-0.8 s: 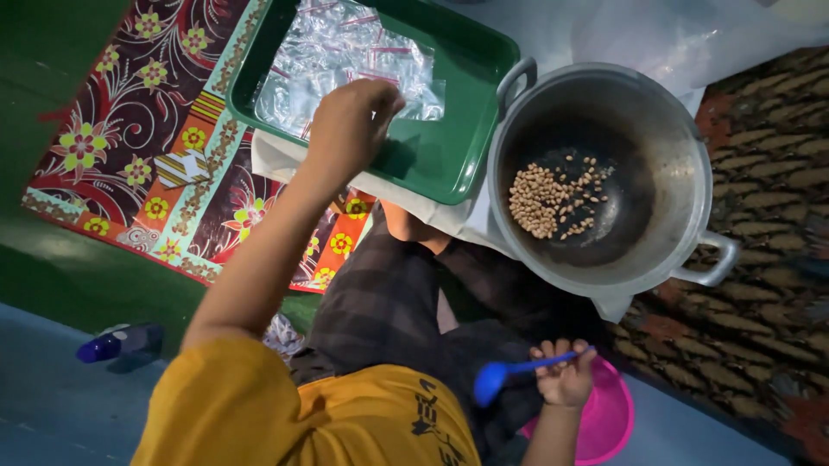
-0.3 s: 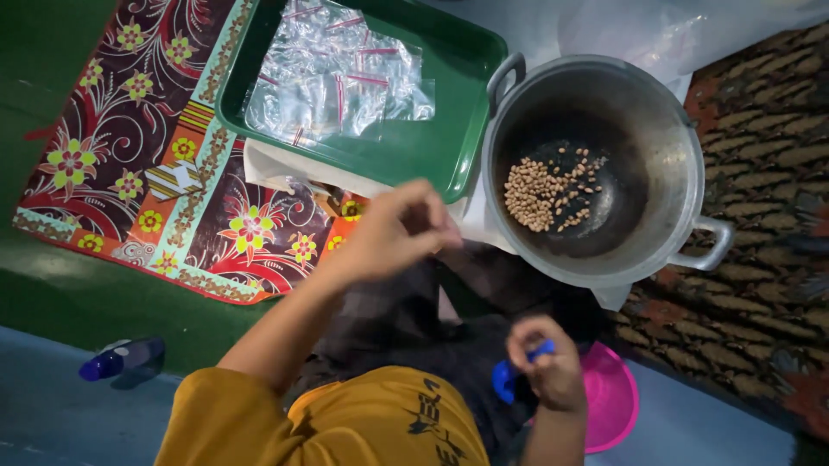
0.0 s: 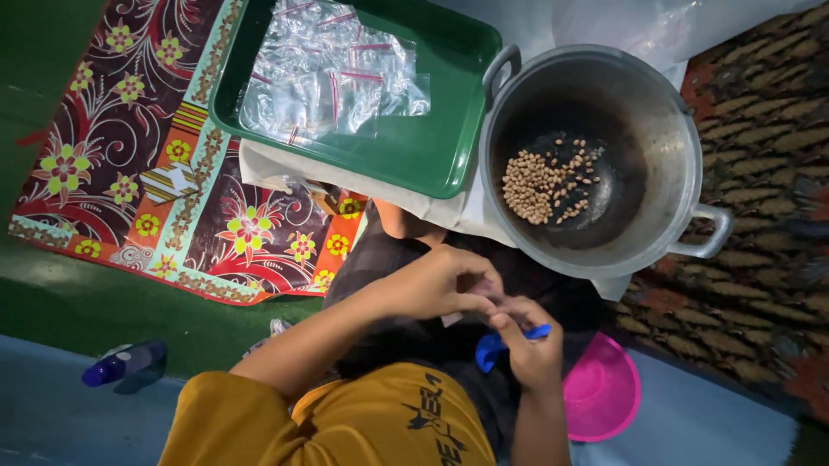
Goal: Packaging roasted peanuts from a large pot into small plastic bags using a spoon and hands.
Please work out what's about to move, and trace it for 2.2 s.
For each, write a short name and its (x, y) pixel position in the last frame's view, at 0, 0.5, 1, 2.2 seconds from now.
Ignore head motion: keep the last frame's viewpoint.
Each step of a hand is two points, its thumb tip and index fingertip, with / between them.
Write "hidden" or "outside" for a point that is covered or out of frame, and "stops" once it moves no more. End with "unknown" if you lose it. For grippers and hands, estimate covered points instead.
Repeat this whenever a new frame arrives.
blue plastic spoon: (505, 343) (543, 359) (514, 362) (528, 342)
small clear plastic bag: (479, 298) (508, 284) (498, 280) (492, 323)
left hand: (487, 313)/(489, 302) (482, 290)/(490, 285) (488, 320)/(492, 314) (473, 328)/(477, 326)
right hand: (497, 320)/(497, 314) (535, 312)/(554, 303) (500, 321)/(503, 317) (500, 339)/(502, 337)

